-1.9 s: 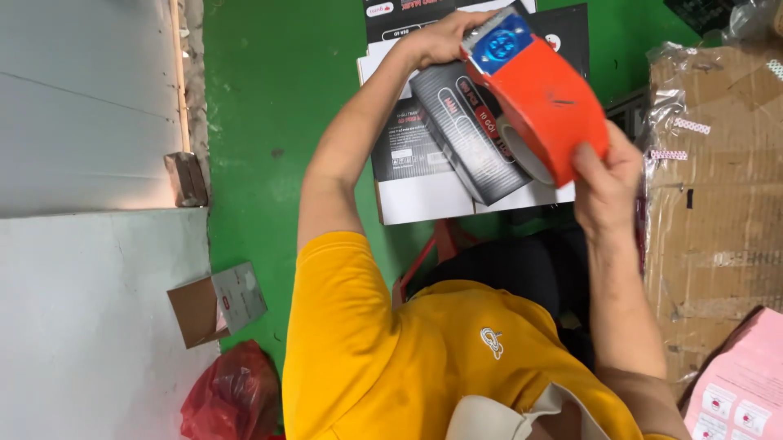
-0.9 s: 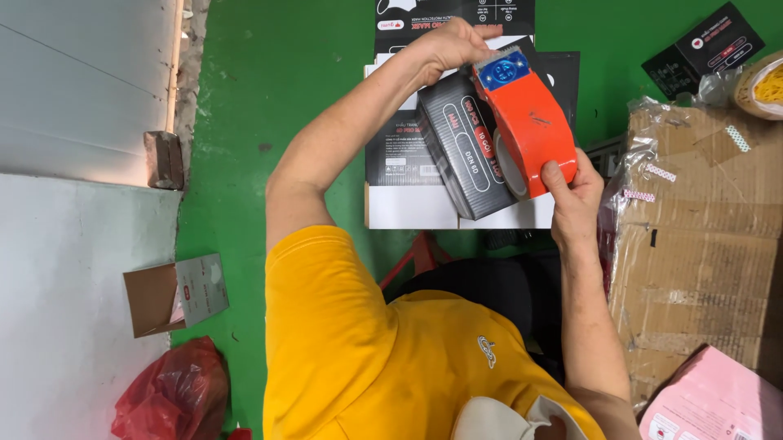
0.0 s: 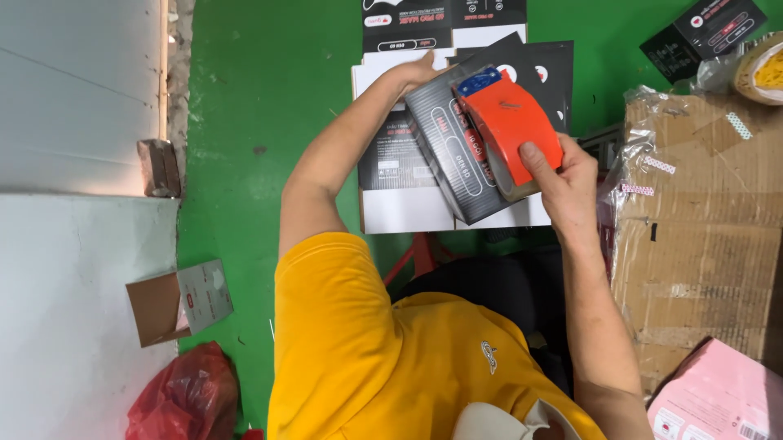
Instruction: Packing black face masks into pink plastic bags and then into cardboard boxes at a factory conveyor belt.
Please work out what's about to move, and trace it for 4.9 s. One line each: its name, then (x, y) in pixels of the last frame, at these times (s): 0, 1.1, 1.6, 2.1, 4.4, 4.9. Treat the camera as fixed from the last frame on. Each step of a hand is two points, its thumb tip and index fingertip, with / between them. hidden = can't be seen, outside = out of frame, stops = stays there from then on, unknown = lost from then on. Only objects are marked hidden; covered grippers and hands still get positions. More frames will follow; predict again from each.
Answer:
orange tape dispenser: (509, 132) (564, 306) (569, 266) (600, 294) (716, 283) (716, 283)
closed black mask box: (471, 141) (488, 144) (440, 95) (479, 92) hidden hidden
black and white cardboard box with brown inside: (416, 175) (416, 175) (416, 175) (416, 175) (464, 122) (466, 122)
left hand: (457, 67)/(437, 53) (446, 92)/(439, 68) (445, 146)/(475, 112) (530, 108)/(533, 84) (429, 204)/(444, 115) (451, 108)/(404, 6)
right hand: (527, 146)/(525, 138) (572, 332)/(575, 318) (551, 287)/(566, 265) (566, 311)/(593, 298) (499, 165)/(505, 118) (546, 171)/(561, 144)

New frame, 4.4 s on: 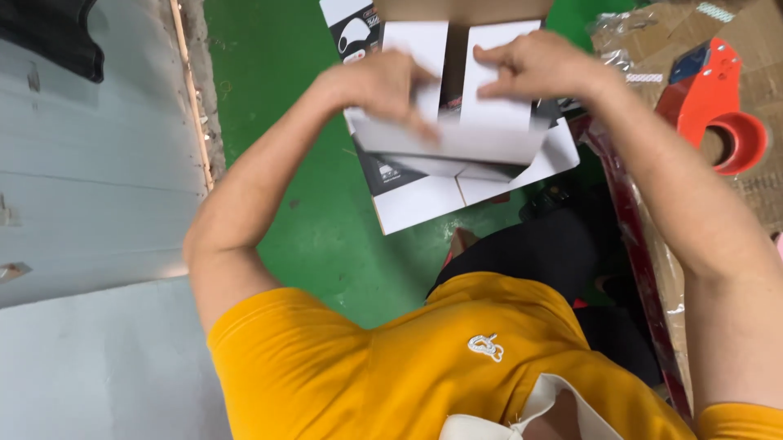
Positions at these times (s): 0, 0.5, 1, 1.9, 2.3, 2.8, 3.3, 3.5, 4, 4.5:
orange tape dispenser: (710, 110) (710, 110) (710, 110) (718, 45) (442, 45) (420, 44) (419, 31) (414, 24) (487, 30) (672, 81)
black and white cardboard box with brown inside: (455, 92) (457, 88) (454, 85) (478, 88) (467, 112) (462, 113) (458, 106) (455, 94) (456, 83) (465, 77)
left hand: (428, 143)/(423, 72) (426, 61)/outside (401, 56)/(374, 9) (412, 48)/(398, 12) (390, 63)/(397, 56) (355, 57)/(372, 54) (388, 75)/(392, 64) (366, 83)/(375, 65) (387, 83)/(377, 63) (390, 91)/(401, 44)
right hand: (484, 94)/(478, 56) (522, 74)/(528, 47) (546, 76)/(543, 53) (765, 79)/(754, 44) (493, 36)/(481, 27) (437, 30)/(442, 31) (437, 20)/(444, 25) (432, 15)/(442, 18) (522, 33)/(530, 42) (661, 92)/(687, 89)

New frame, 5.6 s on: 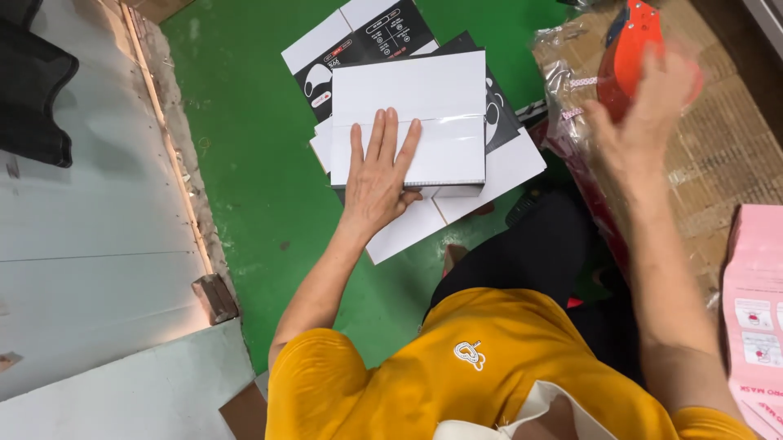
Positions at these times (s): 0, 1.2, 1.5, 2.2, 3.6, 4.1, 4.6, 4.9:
orange tape dispenser: (642, 61) (610, 63) stops
black and white cardboard box with brown inside: (410, 122) (380, 118) (344, 96) (335, 114) (330, 121) stops
left hand: (417, 202)/(413, 122) (449, 226)/(427, 217) (390, 162)/(360, 104) (354, 200)/(351, 168) outside (772, 194)/outside (736, 185)/outside (709, 259)/outside
right hand: (583, 109)/(642, 51) (412, 156)/(413, 148) (379, 137)/(378, 95) (415, 72)/(414, 54) unknown

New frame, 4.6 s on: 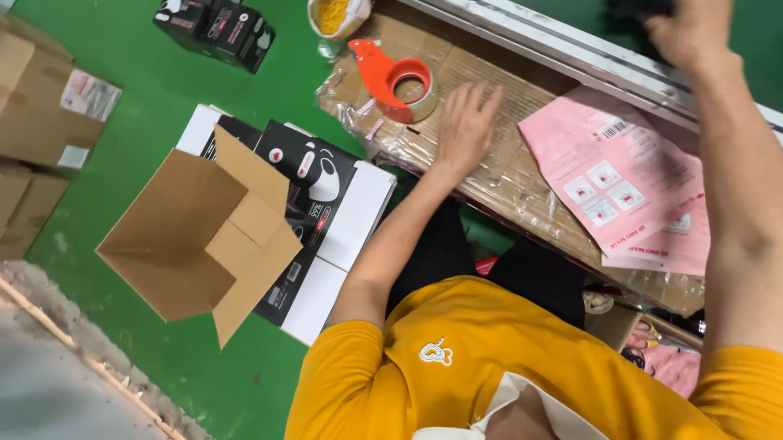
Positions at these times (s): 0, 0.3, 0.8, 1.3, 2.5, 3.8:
stack of black face masks: (642, 12) (529, 140) (494, 165) (489, 163) (493, 157) outside
left hand: (499, 119)/(499, 86) (492, 172)/(469, 84) (495, 201)/(457, 122) (488, 178)/(452, 120) (484, 183)/(490, 150) (668, 234)/(666, 215)
right hand: (651, 19)/(657, 1) (555, 138)/(547, 104) (504, 198)/(512, 141) (496, 179)/(507, 157) (538, 150)/(552, 127) (764, 270)/outside

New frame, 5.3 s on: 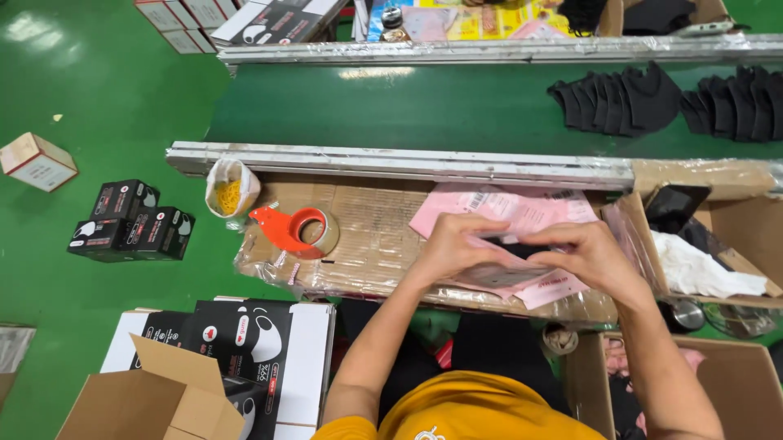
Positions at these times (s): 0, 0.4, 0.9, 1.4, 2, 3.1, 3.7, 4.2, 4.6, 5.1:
orange tape dispenser: (296, 231) (296, 231) (296, 231) (296, 231) (309, 235) (254, 352) stops
stack of black face masks: (615, 100) (615, 100) (615, 100) (615, 100) (615, 100) (615, 100) (526, 150) (443, 227) (420, 243) (474, 246)
pink plastic bag: (495, 263) (484, 261) (458, 262) (424, 265) (408, 237) (410, 216) (339, 235) stops
left hand: (506, 264)/(510, 225) (487, 254)/(486, 241) (444, 241)/(441, 235) (374, 242)/(377, 239) (350, 358)/(340, 347) (468, 272)/(457, 233) (462, 243)/(406, 158) (448, 243)/(420, 201) (430, 251)/(401, 209) (485, 285)/(443, 219)
right hand: (529, 270)/(520, 250) (504, 255)/(506, 235) (490, 251)/(496, 241) (431, 270)/(449, 216) (317, 268)/(310, 242) (539, 99)/(591, 58) (533, 161)/(520, 129) (388, 147)/(340, 60) unknown

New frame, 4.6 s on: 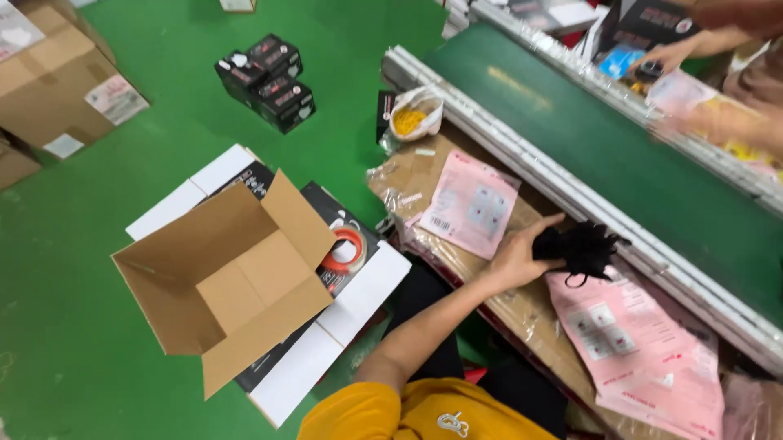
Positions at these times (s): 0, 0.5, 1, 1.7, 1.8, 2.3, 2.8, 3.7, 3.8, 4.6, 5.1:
stack of black face masks: (577, 249) (604, 286) (606, 296) (717, 415) (618, 282) (567, 269) (565, 304) (739, 408) (731, 404) (658, 370) hidden
pink plastic bag: (612, 328) (612, 328) (612, 328) (612, 328) (612, 328) (612, 328) (612, 328) (607, 304) (605, 299) (626, 304) (601, 319)
left hand: (560, 265)/(561, 213) (577, 327)/(582, 247) (581, 326)/(576, 246) (516, 256)/(521, 229) (507, 251)/(512, 232) (544, 296)/(539, 273) (516, 307)/(532, 306) (642, 372)/(644, 365) (632, 366)/(634, 363) (660, 365)/(679, 320) (608, 326)/(618, 301)

